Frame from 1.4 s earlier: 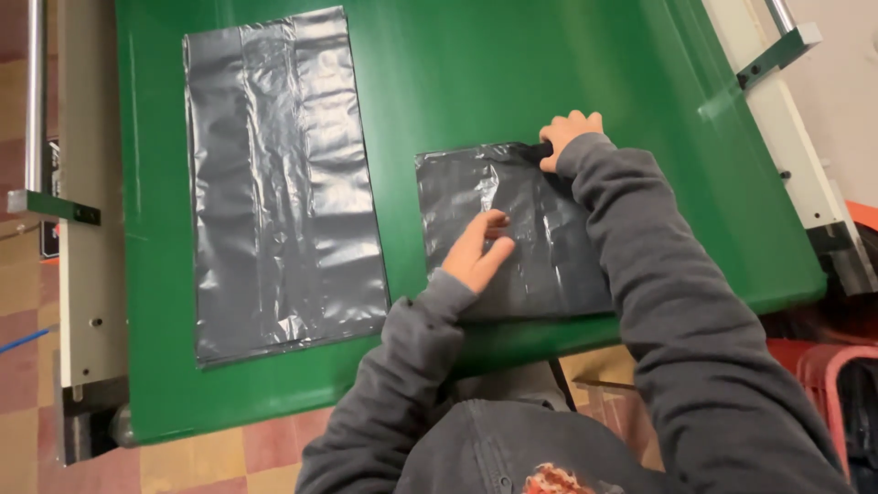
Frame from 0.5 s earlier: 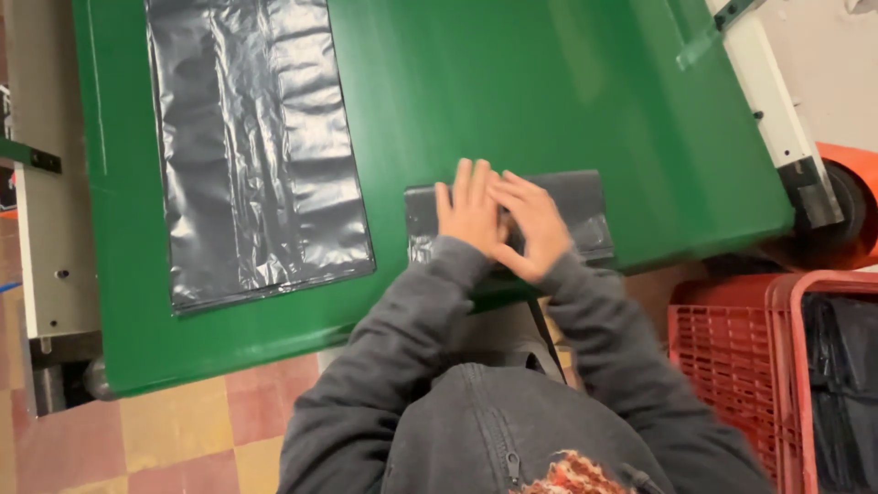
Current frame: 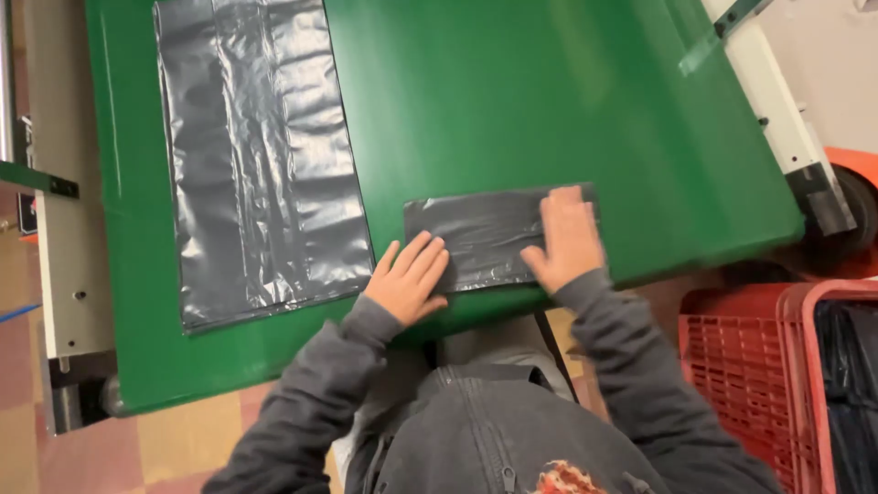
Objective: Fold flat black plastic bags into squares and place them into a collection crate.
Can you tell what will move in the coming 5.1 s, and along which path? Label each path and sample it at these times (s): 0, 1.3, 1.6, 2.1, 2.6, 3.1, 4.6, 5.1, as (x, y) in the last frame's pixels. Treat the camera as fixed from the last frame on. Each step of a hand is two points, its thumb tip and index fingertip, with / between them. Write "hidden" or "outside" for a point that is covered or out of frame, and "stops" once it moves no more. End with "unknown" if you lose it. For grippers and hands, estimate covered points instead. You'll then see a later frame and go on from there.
black plastic bag: (501, 237) (479, 246) stops
black plastic bag: (263, 158) (229, 189) (221, 180) (266, 256) (325, 184) (319, 190) (337, 251) (375, 248)
left hand: (440, 293)/(434, 247) (371, 320)/(321, 277) (353, 310)/(323, 279) (236, 417)/(232, 396) (212, 165)/(229, 173) (253, 267)/(220, 255) (295, 251)/(306, 261) (339, 248)/(315, 242)
right hand: (521, 254)/(540, 202) (404, 296)/(397, 251) (339, 298)/(322, 246) (442, 335)/(433, 334) (377, 85)/(379, 73) (371, 118)/(375, 89) (388, 273)/(380, 269) (410, 255)/(412, 241)

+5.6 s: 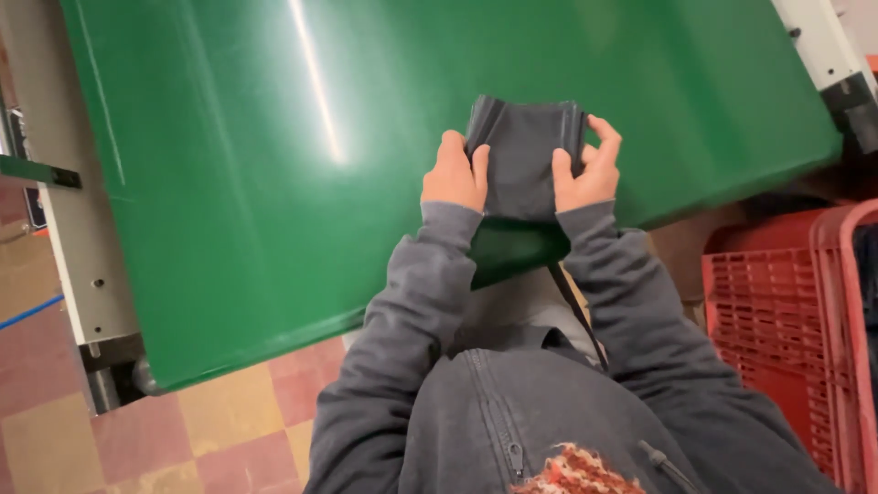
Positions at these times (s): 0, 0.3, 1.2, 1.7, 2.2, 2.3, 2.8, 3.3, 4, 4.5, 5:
black plastic bag: (523, 158) (537, 156) outside outside outside outside outside hidden hidden hidden hidden
black plastic bag: hidden hidden hidden outside outside (608, 64) (569, 106) (522, 144) (499, 132) (508, 152) (504, 147)
left hand: (485, 145)/(463, 146) (505, 148)/(470, 144) (582, 235)/(596, 216) (558, 238)/(567, 218) (561, 276)/(562, 239) (566, 280)/(572, 234) (551, 277)/(542, 268) (424, 116)/(426, 120) (479, 130)/(479, 123) (388, 153)/(419, 150) (459, 232)/(455, 222)
right hand: (561, 149)/(596, 115) (556, 153)/(592, 110) outside outside outside outside (710, 254)/(688, 220) (577, 52)/(586, 34) (543, 51)/(544, 33) (602, 163)/(589, 157) (526, 221)/(504, 187)

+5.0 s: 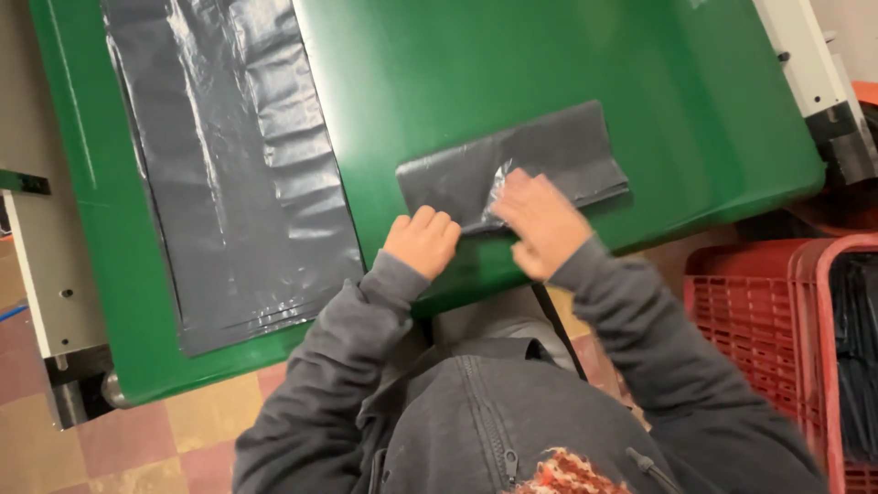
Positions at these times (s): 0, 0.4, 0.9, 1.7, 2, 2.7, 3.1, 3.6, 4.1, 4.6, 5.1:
black plastic bag: (512, 167) (545, 181) (556, 189) (569, 183) stops
black plastic bag: (230, 158) (230, 158) (230, 158) (247, 183) (234, 184) (335, 205) (351, 179) (341, 171) (340, 207) (353, 210) (386, 193)
left hand: (454, 248)/(451, 237) (494, 146)/(501, 186) (523, 169)/(502, 166) (337, 355)/(287, 314) (311, 328)/(282, 307) (180, 259)/(187, 259) (208, 165)/(194, 171) (242, 176)/(233, 164) (162, 226)/(222, 206) (304, 315)/(300, 309) (326, 185)/(322, 194)
right hand: (524, 239)/(504, 204) (564, 231)/(552, 211) (554, 196)/(568, 180) (376, 301)/(362, 257) (315, 347)/(278, 291) (392, 172)/(390, 157) (332, 89)/(330, 66) (324, 99)/(322, 75) (375, 221)/(360, 218) (338, 305)/(304, 281) (412, 201)/(400, 195)

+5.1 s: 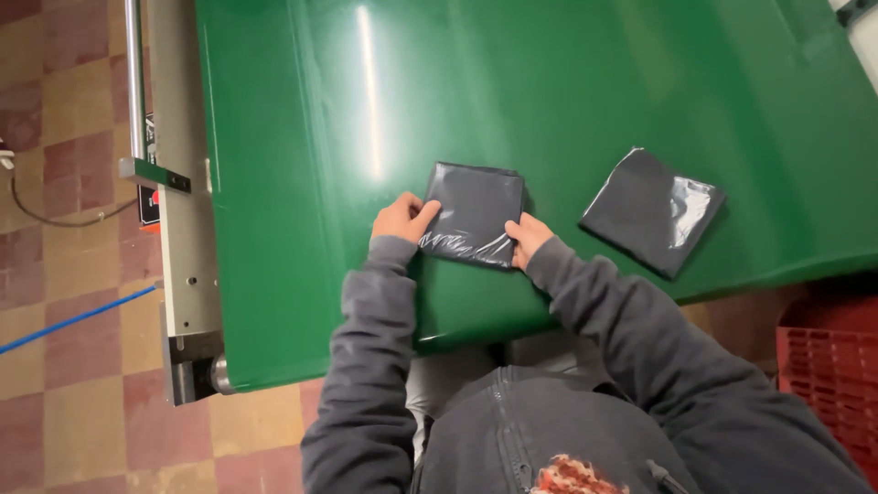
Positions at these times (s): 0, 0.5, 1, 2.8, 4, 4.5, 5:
black plastic bag: (472, 214) (612, 188) (675, 188) hidden hidden hidden hidden
black plastic bag: hidden hidden hidden (705, 84) (615, 165) (612, 159) (622, 190)
left hand: (432, 200)/(424, 209) (568, 186)/(558, 178) (651, 171)/(618, 163) (708, 309)/(715, 257) (551, 156)/(533, 160) (609, 166)/(591, 147) (497, 157)/(542, 158)
right hand: (506, 220)/(494, 214) (626, 195)/(660, 168) (699, 189)/(750, 159) outside (667, 72)/(676, 58) (649, 90)/(653, 65) (705, 200)/(701, 190)

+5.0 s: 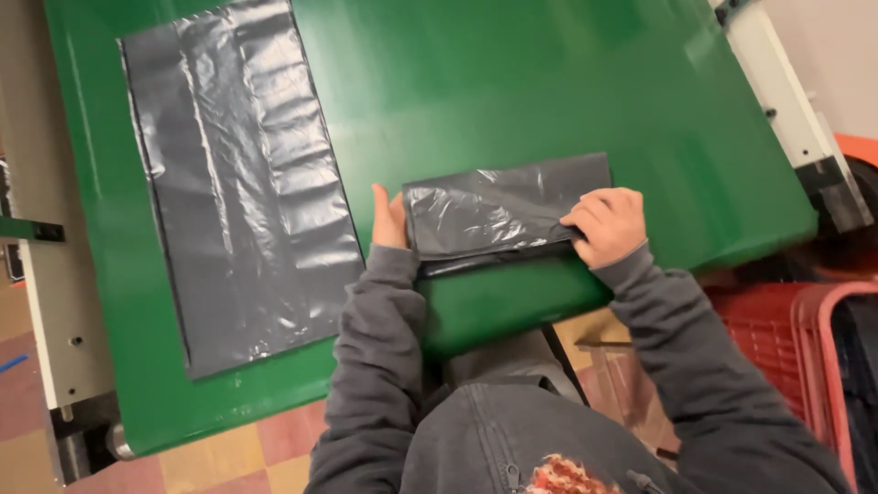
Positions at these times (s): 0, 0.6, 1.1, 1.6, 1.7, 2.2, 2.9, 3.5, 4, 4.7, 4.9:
black plastic bag: (508, 213) (509, 212) (522, 228) (565, 225) (560, 225) (556, 215) stops
black plastic bag: (240, 185) (240, 185) (240, 185) (240, 185) (240, 185) (229, 237) (236, 268) (325, 199) (329, 181) (315, 223) (309, 235)
left hand: (377, 185)/(427, 183) (489, 236)/(466, 186) (477, 295)/(468, 287) (522, 226)/(510, 229) (519, 221)/(503, 225) (371, 337)/(321, 296) (302, 404)/(285, 380) (192, 200)/(210, 196) (237, 195)/(216, 193) (185, 233)/(246, 212) (241, 286)/(202, 262)
right hand: (574, 226)/(568, 218) (493, 217)/(510, 163) (489, 308)/(478, 261) (601, 238)/(577, 234) (601, 238)/(574, 230) (437, 294)/(420, 265) (372, 349)/(363, 344) (370, 127)/(368, 106) (336, 104)/(333, 70) (384, 213)/(372, 210) (393, 229)/(381, 226)

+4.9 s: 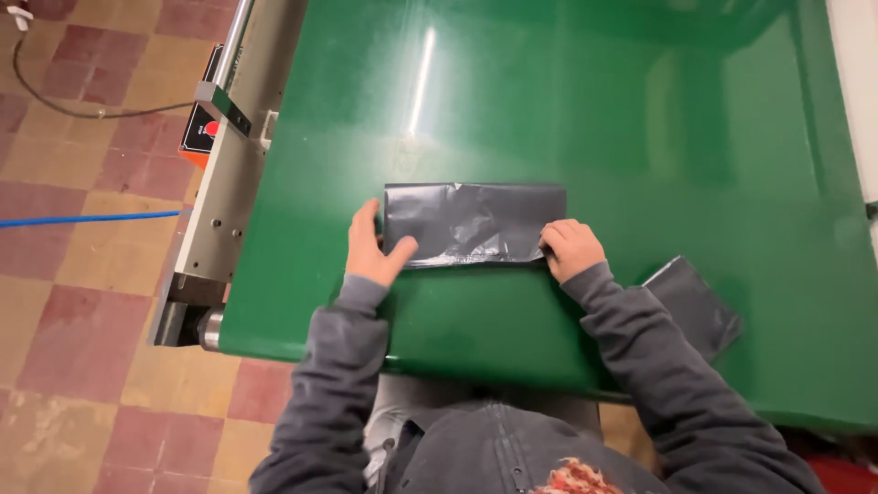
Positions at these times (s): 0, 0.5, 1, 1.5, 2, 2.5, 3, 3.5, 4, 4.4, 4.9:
black plastic bag: (473, 224) (502, 248) (532, 231) (749, 281) (716, 307) outside outside outside outside outside hidden
black plastic bag: hidden hidden hidden hidden hidden hidden hidden outside (859, 254) (821, 254) (782, 277)
left hand: (407, 241)/(384, 206) (480, 283)/(482, 279) (514, 216)/(490, 203) (719, 254)/(699, 241) (704, 278)/(678, 260) outside (846, 420)/outside (790, 390)/(816, 385) (731, 396)/(757, 357) (692, 391)/(741, 364) (697, 358)/(707, 338)
right hand: (550, 250)/(544, 242) (493, 311)/(481, 294) (553, 247)/(543, 243) (783, 287)/(840, 280) (751, 302)/(822, 270) outside outside outside (852, 483)/outside outside outside

